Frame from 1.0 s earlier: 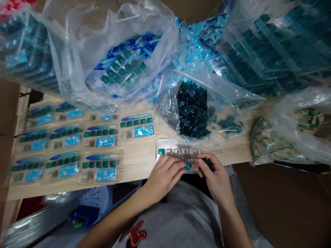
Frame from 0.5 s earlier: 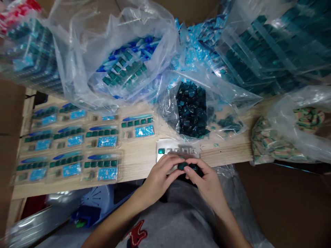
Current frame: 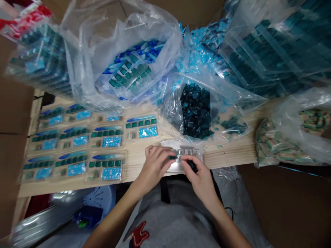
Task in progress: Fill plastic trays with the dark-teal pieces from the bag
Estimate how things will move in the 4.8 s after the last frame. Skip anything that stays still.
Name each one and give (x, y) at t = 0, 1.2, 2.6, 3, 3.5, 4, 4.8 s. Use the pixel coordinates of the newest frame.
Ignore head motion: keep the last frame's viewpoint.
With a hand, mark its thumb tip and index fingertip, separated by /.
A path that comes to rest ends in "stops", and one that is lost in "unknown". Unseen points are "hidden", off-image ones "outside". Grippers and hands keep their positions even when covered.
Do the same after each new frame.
handful of dark-teal pieces: (191, 165) (192, 175) (201, 164) (200, 171) (203, 165) (206, 159) hidden
dark-teal square piece: hidden (184, 173) hidden hidden (180, 152) stops
dark-teal square piece: hidden hidden (194, 159) (190, 164) (191, 153) (188, 152) (188, 152)
left hand: (175, 161)/(176, 157) (179, 175)/(183, 171) (183, 159)/(190, 154) (187, 170)/(189, 166) (177, 175)/(181, 172) (175, 170)/(178, 171) (178, 173)/(181, 167)
right hand: (183, 162)/(181, 162) (183, 176)/(180, 167) (195, 162)/(194, 154) (190, 167)/(186, 158) (195, 158)/(188, 150) (193, 161)/(188, 148) (184, 176)/(184, 163)

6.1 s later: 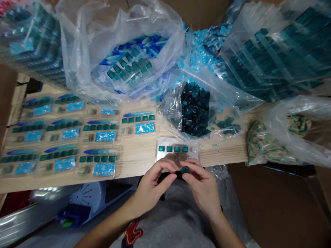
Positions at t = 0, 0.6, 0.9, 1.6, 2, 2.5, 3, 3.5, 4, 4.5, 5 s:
clear plastic tray: (177, 153) (177, 153) (177, 153) (177, 153) (177, 153) (177, 153) (177, 153) (177, 153) (177, 153) (177, 153) (181, 160)
dark-teal square piece: (185, 170) (180, 169) (172, 175) (174, 181) (175, 177) (196, 155) (193, 149) (193, 149) (194, 148) (194, 148) hidden
left hand: (175, 174)/(176, 172) (173, 172)/(177, 170) (172, 178)/(171, 176) (172, 184)/(169, 185) (174, 179)/(172, 184) (174, 172)/(176, 172) (171, 167)/(169, 173) (169, 166)/(171, 171) (170, 165)/(174, 170) (171, 164)/(177, 163) (172, 167)/(173, 172)
right hand: (179, 172)/(179, 163) (182, 175)/(181, 168) (179, 184)/(172, 175) (178, 185)/(169, 175) (176, 184)/(173, 174) (197, 161)/(191, 153) (195, 152)/(189, 146) (194, 150)/(188, 147) (201, 159)/(200, 147) (195, 169)/(196, 150) (193, 168)/(203, 149)

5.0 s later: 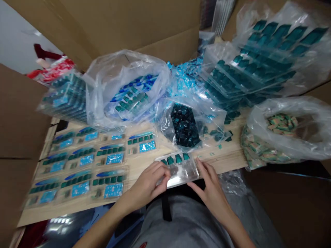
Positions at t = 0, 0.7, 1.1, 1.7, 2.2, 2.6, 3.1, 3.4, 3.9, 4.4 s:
clear plastic tray: (177, 170) (115, 107) (126, 103) stops
handful of dark-teal pieces: hidden hidden hidden hidden hidden (185, 119) (185, 130) (187, 136) (192, 141) (195, 163)
dark-teal square piece: hidden hidden hidden hidden hidden hidden hidden hidden (177, 138) (174, 155)
left hand: (169, 177)/(170, 182) (110, 124)/(118, 113) (154, 117)/(159, 113) (186, 120)/(191, 113) (188, 119)/(189, 113) (185, 124)/(190, 121) (182, 127)/(189, 124) (178, 133)/(181, 127) (177, 141)/(179, 131) (178, 160)/(174, 151)
right hand: (193, 179)/(197, 158) (186, 179)/(183, 166) (192, 181)/(185, 173) (197, 184)/(190, 177) (192, 174)/(184, 169) (207, 157)/(197, 149) (185, 126)/(185, 122) (186, 132)/(184, 127) (185, 139)/(186, 137) (181, 159)/(178, 154)

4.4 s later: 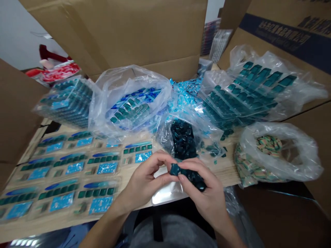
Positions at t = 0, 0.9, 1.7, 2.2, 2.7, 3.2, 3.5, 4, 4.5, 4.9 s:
handful of dark-teal pieces: (194, 179) (199, 184) (188, 177) (195, 178) (189, 215) (195, 194) (187, 191) (177, 193) (181, 203) (174, 206)
dark-teal square piece: (175, 169) (179, 191) (173, 177) (156, 172) (217, 160) hidden hidden hidden hidden hidden
dark-teal square piece: hidden hidden hidden hidden hidden hidden (171, 191) (164, 193) (162, 197) (159, 199)
left hand: (179, 175)/(176, 166) (175, 199)/(173, 179) (167, 185)/(172, 173) (151, 169)/(160, 167) (209, 173)/(218, 168) (183, 195)/(188, 187) (169, 193)/(171, 188) (164, 200)/(161, 191) (166, 203)/(159, 193) (155, 199)/(152, 197)
right hand: (181, 174)/(179, 169) (180, 191)/(185, 192) (177, 175)/(177, 173) (195, 172)/(191, 167) (185, 208)/(178, 205) (190, 192)/(188, 186) (182, 189)/(183, 190) (167, 195)/(169, 186) (170, 202)/(164, 202) (165, 204)/(160, 208)

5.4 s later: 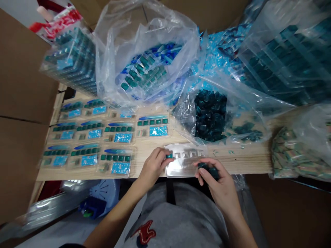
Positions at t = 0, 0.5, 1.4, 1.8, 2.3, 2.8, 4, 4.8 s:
handful of dark-teal pieces: (208, 171) (200, 170) (205, 176) (201, 169) (207, 167) (198, 178) (216, 169) (212, 166)
dark-teal square piece: hidden (187, 166) (184, 175) (183, 170) (176, 155) hidden hidden hidden
left hand: (173, 159)/(172, 156) (180, 172)/(184, 161) (189, 188)/(177, 169) (183, 172)/(180, 167) (180, 154)/(178, 154) (193, 171)/(197, 165) (188, 160)/(186, 157) (191, 161)/(196, 152)
right hand: (200, 167)/(199, 162) (188, 169)/(189, 165) (191, 173)/(187, 170) (190, 165)/(188, 164) (205, 160)/(201, 152) (198, 163)/(187, 151) (210, 169)/(210, 158) (209, 164)/(209, 160)

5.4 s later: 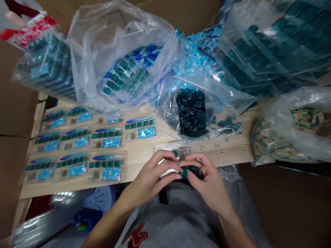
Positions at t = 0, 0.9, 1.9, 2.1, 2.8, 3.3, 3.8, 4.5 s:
clear plastic tray: (175, 156) (175, 156) (175, 156) (175, 156) (175, 156) (172, 163) (118, 66) (108, 74)
handful of dark-teal pieces: (193, 171) (210, 163) hidden hidden hidden hidden (193, 167) (187, 161)
dark-teal square piece: (184, 172) (182, 152) (182, 151) (182, 151) (182, 151) hidden hidden hidden
dark-teal square piece: hidden hidden (195, 151) (190, 151) (188, 149) hidden hidden hidden
left hand: (179, 177)/(183, 171) (187, 155)/(180, 151) (176, 174)/(177, 175) (173, 170)/(174, 174) (171, 172)/(172, 176) (172, 182)/(175, 177) (111, 85)/(118, 80) (118, 104)/(119, 95)
right hand: (183, 170)/(186, 159) (206, 162)/(204, 152) (196, 154)/(190, 149) (193, 153)/(184, 151) (195, 153)/(187, 151) (193, 162)/(187, 156) (189, 168)/(184, 159) (184, 166)/(187, 156)

